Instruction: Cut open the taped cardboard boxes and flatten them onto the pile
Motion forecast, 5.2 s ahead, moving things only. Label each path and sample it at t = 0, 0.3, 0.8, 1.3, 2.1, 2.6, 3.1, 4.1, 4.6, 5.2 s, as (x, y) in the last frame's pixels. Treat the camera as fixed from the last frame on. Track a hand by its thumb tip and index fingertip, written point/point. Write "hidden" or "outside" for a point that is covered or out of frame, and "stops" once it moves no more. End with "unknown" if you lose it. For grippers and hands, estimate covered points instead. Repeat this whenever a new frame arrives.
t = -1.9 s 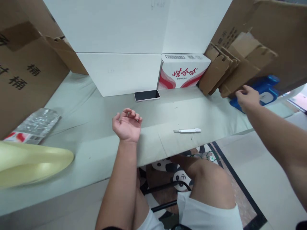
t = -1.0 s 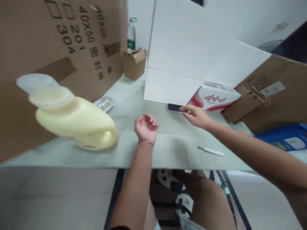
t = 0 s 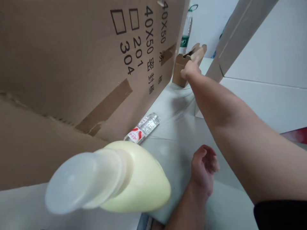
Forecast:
brown cardboard box with torn taped seam: (186, 66) (187, 73) (208, 133) outside hidden hidden hidden outside outside hidden
left hand: (208, 150)/(210, 155) (206, 152)/(210, 157) outside outside unknown
right hand: (179, 65)/(185, 66) (180, 77)/(180, 77) (284, 189)/(271, 184) unknown

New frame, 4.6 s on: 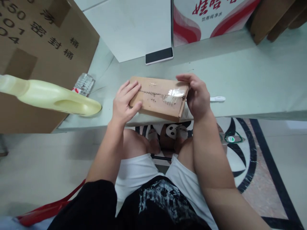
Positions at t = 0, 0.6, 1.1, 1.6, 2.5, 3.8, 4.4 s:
brown cardboard box with torn taped seam: (159, 98) (137, 75) (157, 81) (152, 101) (154, 93) (160, 87) (159, 87)
white utility knife: (217, 99) (217, 99) (217, 99) (217, 99) (199, 82) (197, 92) (188, 99)
left hand: (145, 106)/(141, 86) (120, 98)/(128, 96) (146, 106)/(142, 106) (154, 73)/(155, 74) (150, 80)/(151, 66) (153, 73)/(157, 61) (152, 74)/(157, 62)
right hand: (190, 78)/(178, 81) (168, 88)/(155, 79) (165, 92)/(169, 72) (193, 84)/(190, 81) (200, 82)/(200, 78) (175, 92)/(175, 92) (169, 97)/(170, 97)

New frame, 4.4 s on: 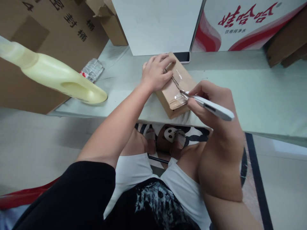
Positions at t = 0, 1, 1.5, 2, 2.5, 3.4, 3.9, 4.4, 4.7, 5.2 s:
brown cardboard box with torn taped seam: (174, 88) (176, 88) (178, 83) (174, 75) (169, 66) (172, 68) stops
white utility knife: (209, 106) (245, 94) (206, 90) (199, 92) (206, 89) (200, 100) (196, 99) stops
left hand: (171, 74)/(177, 63) (170, 71)/(170, 54) (179, 118)/(173, 77) unknown
right hand: (188, 100)/(191, 100) (227, 76)/(226, 76) (196, 89)/(200, 78) (192, 92)/(193, 81) (194, 80)/(194, 77) (182, 88)/(182, 92) (181, 88)/(182, 89) stops

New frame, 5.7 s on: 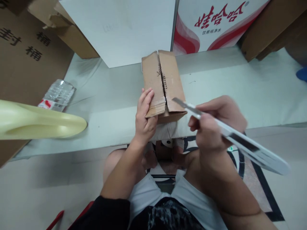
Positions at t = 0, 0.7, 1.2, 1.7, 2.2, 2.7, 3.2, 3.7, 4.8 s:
brown cardboard box with torn taped seam: (163, 86) (157, 85) (164, 83) (160, 83) (140, 80) (160, 80) (164, 86) (166, 86) (147, 93)
white utility knife: (230, 134) (180, 113) stops
left hand: (157, 113)/(155, 91) (143, 108)/(141, 89) (145, 108)/(143, 89) (142, 106)/(140, 89) (109, 97)/(121, 92) (134, 100)/(133, 98) (139, 101)/(144, 101) (143, 111)/(134, 96) (89, 94)/(110, 96)
right hand: (199, 111)/(195, 109) (200, 99)/(189, 113) unknown

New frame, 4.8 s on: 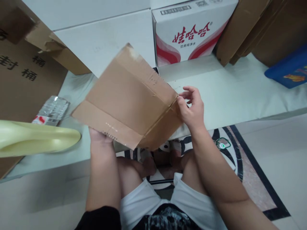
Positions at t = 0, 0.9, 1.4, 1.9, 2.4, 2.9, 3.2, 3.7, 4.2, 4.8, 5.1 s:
brown cardboard box with torn taped seam: (132, 102) outside (289, 44) (248, 55) stops
brown cardboard box with shiny tape patches: (62, 52) (62, 52) (62, 52) (62, 52) (62, 52) (62, 53) (55, 67) (96, 114) (135, 118) (147, 113) (146, 116)
left hand: (81, 108)/(100, 108) (79, 113)/(90, 111) (102, 104)/(115, 109) (92, 109)/(101, 112) (81, 111)/(81, 122) (84, 111)/(83, 119) (62, 116)/(73, 115) (38, 140)/(41, 132) (78, 120)/(94, 102) (112, 109)/(113, 103) (125, 113)/(123, 101)
right hand: (178, 96)/(183, 89) outside unknown

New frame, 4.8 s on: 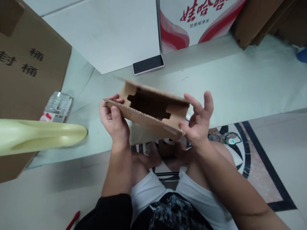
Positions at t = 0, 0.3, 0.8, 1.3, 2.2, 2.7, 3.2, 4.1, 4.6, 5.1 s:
brown cardboard box with shiny tape patches: (151, 110) (149, 114) (136, 98) (151, 90) (142, 106) (140, 104) (148, 99) (148, 98) (149, 100) (147, 101)
white utility knife: (177, 111) (177, 111) (177, 111) (178, 110) (180, 109) (199, 110) (187, 148) (178, 151) (174, 155) (170, 154)
left hand: (112, 107)/(114, 100) (127, 111)/(124, 97) (92, 106)/(101, 100) (138, 110)/(146, 121) (132, 124)/(139, 108) (145, 133)/(152, 120) (161, 125)/(163, 123) (159, 125)/(159, 122) (158, 127)/(155, 123) (158, 129)/(147, 127)
right hand: (180, 122)/(201, 90) (187, 131)/(171, 118) (169, 124)/(157, 113) (168, 128)/(163, 112) (179, 115)/(180, 109) (201, 116)/(194, 100) (178, 151)/(181, 136) (172, 151)/(167, 142) (167, 154)/(161, 146) (164, 153)/(158, 143)

